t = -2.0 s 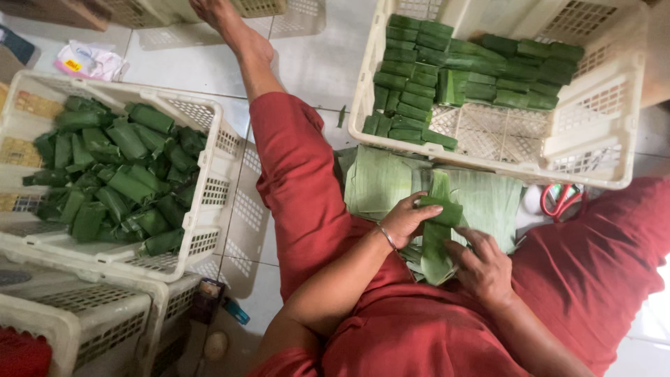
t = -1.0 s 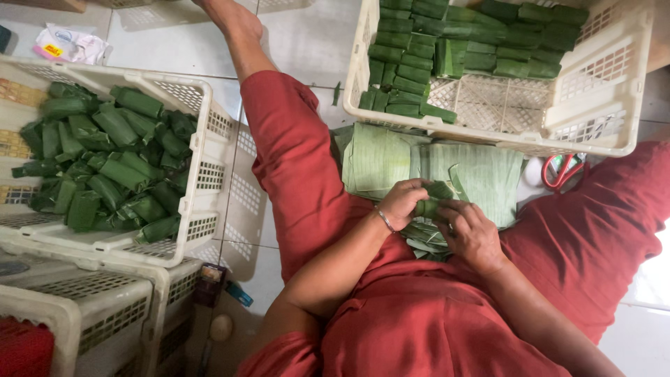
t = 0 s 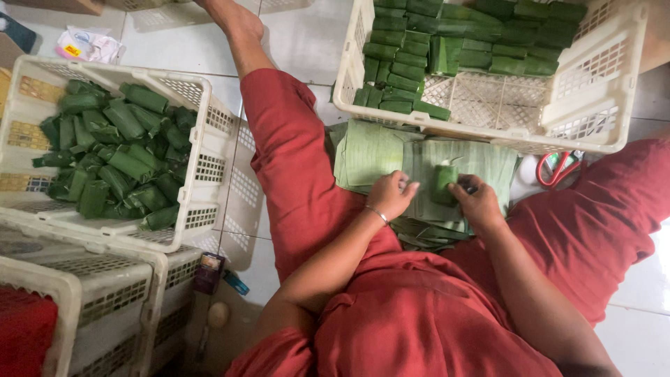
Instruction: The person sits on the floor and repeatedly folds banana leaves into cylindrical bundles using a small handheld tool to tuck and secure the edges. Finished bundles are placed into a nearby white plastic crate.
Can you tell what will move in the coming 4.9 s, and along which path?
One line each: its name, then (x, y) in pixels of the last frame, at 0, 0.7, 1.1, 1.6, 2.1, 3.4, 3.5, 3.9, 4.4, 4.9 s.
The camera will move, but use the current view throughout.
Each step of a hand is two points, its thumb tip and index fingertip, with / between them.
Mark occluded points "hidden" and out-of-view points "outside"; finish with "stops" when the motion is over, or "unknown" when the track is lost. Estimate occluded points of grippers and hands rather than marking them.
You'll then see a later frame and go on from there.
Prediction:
banana leaf bundle: (444, 184) (448, 180) (450, 187) (466, 177) (441, 179) (418, 193) (422, 196) (434, 195) (428, 224) (422, 232)
small teal stapler: (468, 188) (473, 185) (469, 221) (479, 218) (460, 213) (451, 210) (445, 209) (458, 205) (454, 235) (453, 238)
pale banana leaf sheet: (464, 174) (464, 174) (419, 173) (437, 181) (423, 185) (420, 194) (424, 197) (435, 196) hidden hidden
left hand: (420, 184)/(407, 177) (402, 167)/(398, 168) (391, 165)/(395, 167) (401, 174)/(398, 173) (398, 172)/(398, 166) (431, 195)/(431, 183) (434, 200)/(433, 183) (430, 193)/(433, 180) (431, 215)/(429, 199) (418, 200)/(420, 193)
right hand: (450, 185)/(454, 180) (455, 180)/(462, 171) (463, 191)/(465, 181) (477, 183)/(480, 174) (452, 183)/(451, 176) (432, 211)/(436, 189) (423, 214)/(435, 189) (443, 203)/(456, 180) (440, 202)/(440, 199) (437, 194)/(433, 196)

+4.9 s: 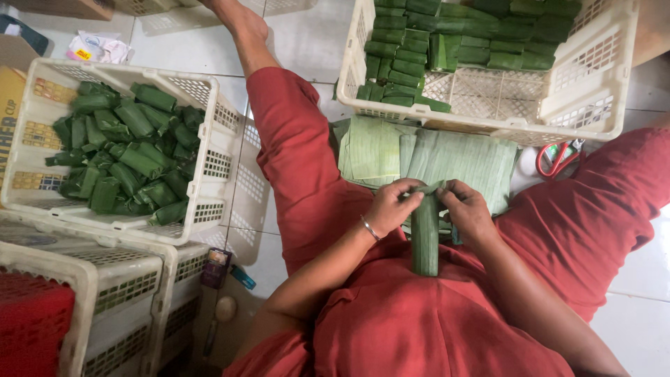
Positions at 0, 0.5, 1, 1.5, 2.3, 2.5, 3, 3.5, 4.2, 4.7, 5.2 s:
banana leaf bundle: (425, 227) (422, 236) (426, 232) (426, 233) (403, 240) (403, 246) (395, 248) (420, 198) (428, 235) (423, 253) (424, 252)
small teal stapler: (455, 232) hidden hidden hidden (445, 237) (444, 239) (435, 232) (478, 215) (464, 237) (448, 243) (455, 240)
left hand: (420, 195)/(423, 189) (420, 197)/(425, 193) (421, 197)/(424, 195) (434, 194)/(439, 196) (426, 215)/(425, 214) (430, 224)/(428, 220) (424, 219)/(421, 218) (381, 164)/(417, 173) (428, 211)/(429, 209) (420, 225)/(425, 222) (428, 240)/(414, 218)
right hand: (439, 190)/(435, 192) (429, 204)/(433, 197) (438, 205)/(438, 198) (442, 194)/(443, 193) (432, 250)/(437, 212) (429, 251)/(441, 220) (424, 238)/(436, 226) (459, 206)/(468, 181) (445, 214)/(446, 211) (431, 238)/(434, 219) (436, 237)/(434, 229)

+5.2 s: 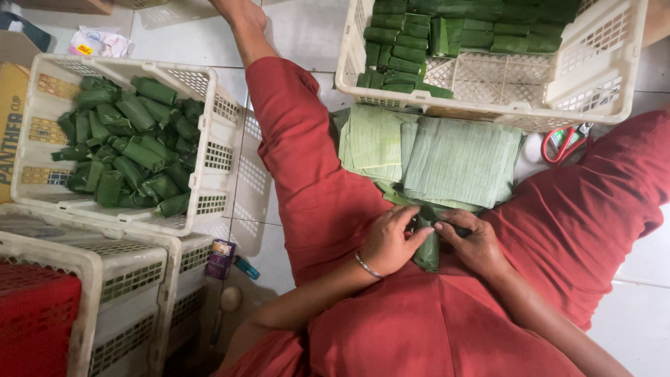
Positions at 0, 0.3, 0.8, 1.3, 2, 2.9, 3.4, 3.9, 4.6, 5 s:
banana leaf bundle: (427, 242) (427, 242) (428, 218) (411, 227) (411, 231) (155, 129) stops
small teal stapler: (459, 229) (459, 223) (465, 227) (441, 229) (433, 224) hidden hidden hidden (395, 158) (401, 160)
left hand: (430, 229)/(417, 208) (435, 221)/(423, 219) (425, 190)/(439, 196) (422, 204)/(422, 206) (425, 210)/(422, 211) (268, 164)/(275, 155) (354, 160)/(348, 161) (351, 149)/(350, 151) (369, 161)/(363, 140) (365, 162)/(360, 135)
right hand: (439, 227)/(438, 218) (441, 220)/(444, 214) (458, 199)/(456, 199) (425, 243)/(435, 205) (426, 230)/(442, 222) (360, 177)/(369, 163) (370, 175)/(372, 156) (376, 172)/(379, 158) (383, 157)/(390, 152) (388, 156)/(399, 162)

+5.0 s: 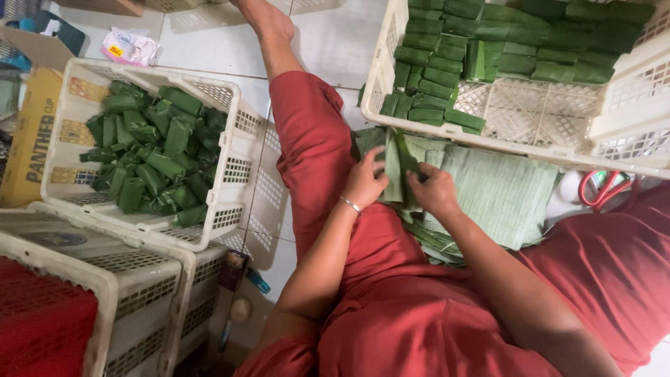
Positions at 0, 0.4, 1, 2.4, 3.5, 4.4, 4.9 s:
banana leaf bundle: (481, 61) (481, 61) (481, 61) (481, 61) (454, 193) (467, 198) (453, 200)
small teal stapler: (422, 176) (451, 186) (509, 207) (511, 76) (490, 190) (499, 209) hidden
light green banana leaf piece: (401, 165) (435, 160) (438, 187) (447, 202) (451, 203) (469, 197) (456, 199)
left hand: (384, 175)/(381, 147) (404, 150)/(435, 156) (404, 159)/(436, 156) (443, 191)/(442, 192) (442, 178)/(452, 182) (458, 198)/(467, 201) (449, 195)/(457, 193)
right hand: (409, 171)/(420, 178) (425, 185)/(423, 172) (482, 199)/(517, 171) (504, 74)/(503, 65) (470, 205)/(469, 185) (479, 200)/(491, 194) (458, 227)/(455, 209)

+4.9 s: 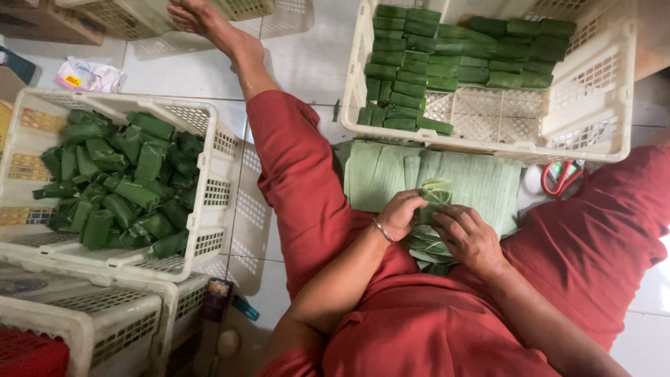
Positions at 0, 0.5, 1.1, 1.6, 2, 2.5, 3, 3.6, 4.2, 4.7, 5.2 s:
banana leaf bundle: (434, 202) (429, 209) (457, 192) (450, 189) (442, 187) (441, 201) (433, 201) (442, 212) (434, 243) (435, 258) (436, 258)
small teal stapler: hidden hidden (475, 194) (468, 191) (462, 212) (463, 207) (454, 209) (467, 214) (459, 244) (458, 235) (467, 244)
pale banana leaf sheet: (473, 186) (473, 186) (473, 186) (473, 186) (448, 192) (454, 203) (446, 204) (451, 217) hidden hidden hidden
left hand: (425, 201)/(432, 198) (437, 206)/(432, 207) (419, 196)/(405, 173) (421, 183)/(399, 167) (420, 172)/(430, 170) (440, 200)/(436, 193) (439, 202)/(440, 184) (440, 199)/(437, 188) (426, 204)/(426, 205) (424, 216)/(433, 212) (428, 217)/(434, 219)
right hand: (439, 230)/(435, 212) (442, 213)/(446, 199) (458, 192)/(461, 187) (450, 189)/(454, 176) (445, 189)/(451, 179) (447, 200)/(442, 193) (437, 214)/(445, 192) (450, 208)/(455, 194) (443, 206)/(440, 208) (439, 227)/(438, 215) (448, 232)/(446, 225)

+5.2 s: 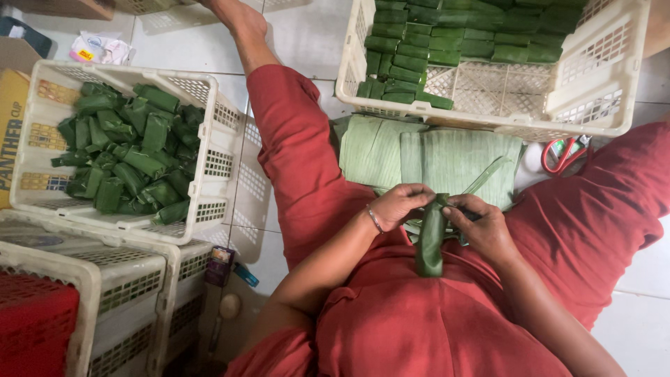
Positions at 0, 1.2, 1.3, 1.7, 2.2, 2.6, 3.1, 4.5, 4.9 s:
banana leaf bundle: (431, 236) (409, 223) (406, 226) (402, 237) (396, 242) (406, 229) (443, 183) (429, 248) (431, 254)
small teal stapler: (466, 224) (438, 242) (441, 214) (442, 226) (432, 229) (457, 211) (471, 226) (460, 234) (464, 233)
left hand: (429, 197)/(435, 199) (421, 187)/(423, 195) (423, 191)/(421, 197) (431, 208)/(426, 205) (429, 220)/(424, 214) (429, 199)/(436, 202) (455, 201)/(436, 164) (427, 221)/(423, 210) (438, 238)/(428, 224)
right hand: (447, 211)/(446, 205) (444, 217)/(427, 210) (438, 219)/(437, 199) (426, 233)/(438, 203) (425, 239)/(441, 229) (440, 214)/(448, 190) (453, 219)/(461, 201) (440, 229)/(443, 220) (444, 230)/(447, 224)

